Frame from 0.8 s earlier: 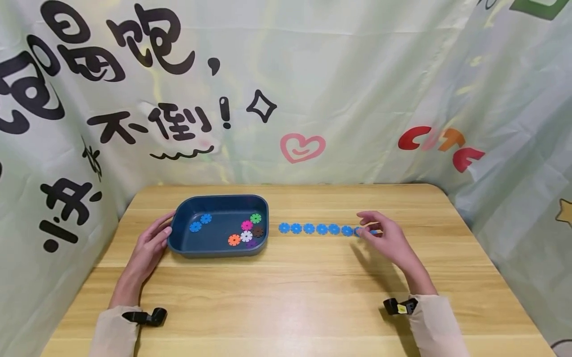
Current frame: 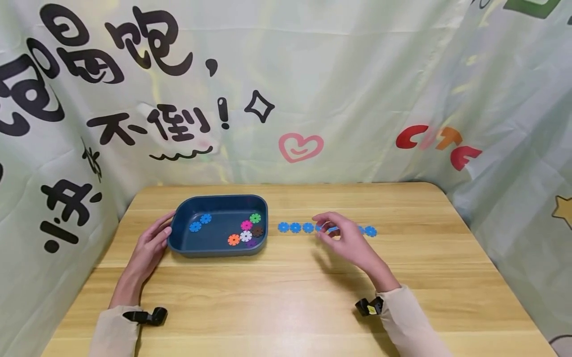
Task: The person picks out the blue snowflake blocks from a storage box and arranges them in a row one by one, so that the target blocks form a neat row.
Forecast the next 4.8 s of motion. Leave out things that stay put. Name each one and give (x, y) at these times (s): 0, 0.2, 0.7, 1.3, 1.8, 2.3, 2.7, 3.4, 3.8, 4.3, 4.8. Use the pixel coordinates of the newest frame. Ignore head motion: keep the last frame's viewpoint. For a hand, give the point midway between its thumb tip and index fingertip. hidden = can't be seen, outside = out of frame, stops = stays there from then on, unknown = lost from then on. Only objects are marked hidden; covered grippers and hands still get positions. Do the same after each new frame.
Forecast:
right hand: (319, 228) (307, 228) (276, 225) (244, 221) (223, 215) (214, 214) (208, 217) (206, 223) (207, 227) (211, 224) (210, 217)

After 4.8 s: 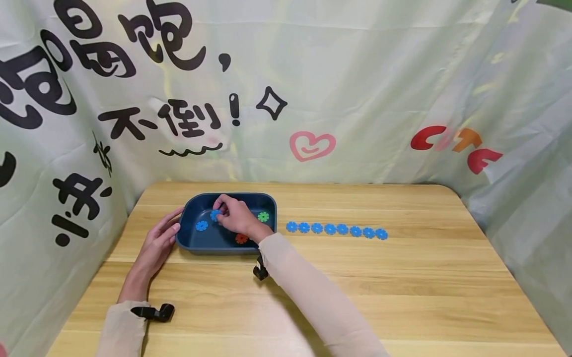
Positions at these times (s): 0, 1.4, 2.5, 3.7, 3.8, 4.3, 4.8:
blue snowflake block: (215, 215) (236, 217) (257, 220) (282, 226) (285, 227) (301, 230) (314, 231)
right hand: (219, 215) (238, 220) (258, 223) (285, 229) (289, 230) (304, 232) (319, 234)

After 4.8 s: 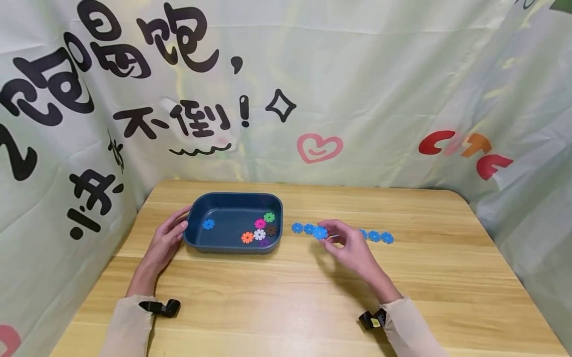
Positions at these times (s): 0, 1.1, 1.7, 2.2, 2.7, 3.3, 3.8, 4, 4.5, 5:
blue snowflake block: (320, 232) (351, 228) (370, 227) (388, 227) (400, 232) (404, 238) (403, 239) (403, 239) (402, 239) hidden
right hand: (325, 236) (356, 230) (375, 228) (393, 227) (405, 231) (408, 239) (408, 240) (407, 241) (408, 240) (397, 232)

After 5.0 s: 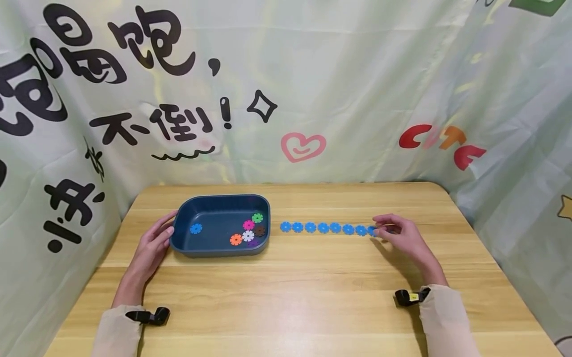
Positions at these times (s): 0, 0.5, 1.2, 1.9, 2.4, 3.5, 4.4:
right hand: (381, 226) (356, 224) (319, 234) (278, 230) (250, 225) (205, 219) (197, 226)

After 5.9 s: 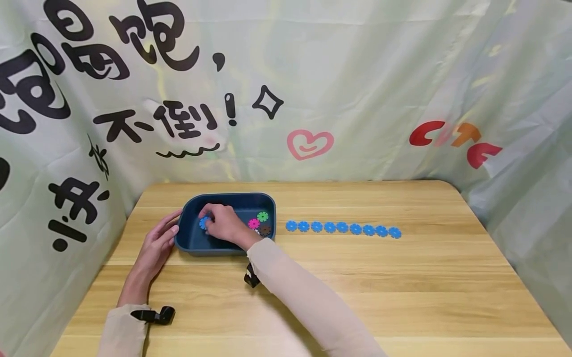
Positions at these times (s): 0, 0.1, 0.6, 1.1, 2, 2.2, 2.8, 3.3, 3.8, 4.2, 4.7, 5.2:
blue snowflake block: (205, 223) (204, 224) (208, 222) (213, 226) (244, 226) (249, 225) (264, 226) (277, 228) (291, 231) (301, 232) (320, 231) (338, 223)
right hand: (205, 221) (206, 221) (209, 223) (214, 227) (245, 228) (250, 228) (266, 228) (280, 231) (294, 233) (304, 233) (324, 232) (342, 224)

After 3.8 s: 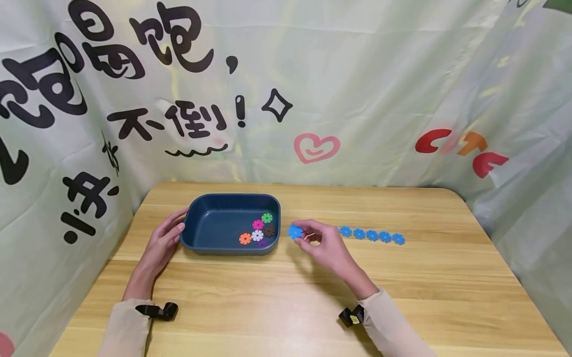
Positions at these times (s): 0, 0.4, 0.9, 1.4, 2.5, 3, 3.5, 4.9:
blue snowflake block: (296, 232) (306, 234) (325, 233) (342, 226) (380, 222) (395, 222) (406, 225) (413, 239)
right hand: (299, 234) (309, 235) (328, 234) (346, 228) (384, 222) (400, 222) (411, 225) (418, 242)

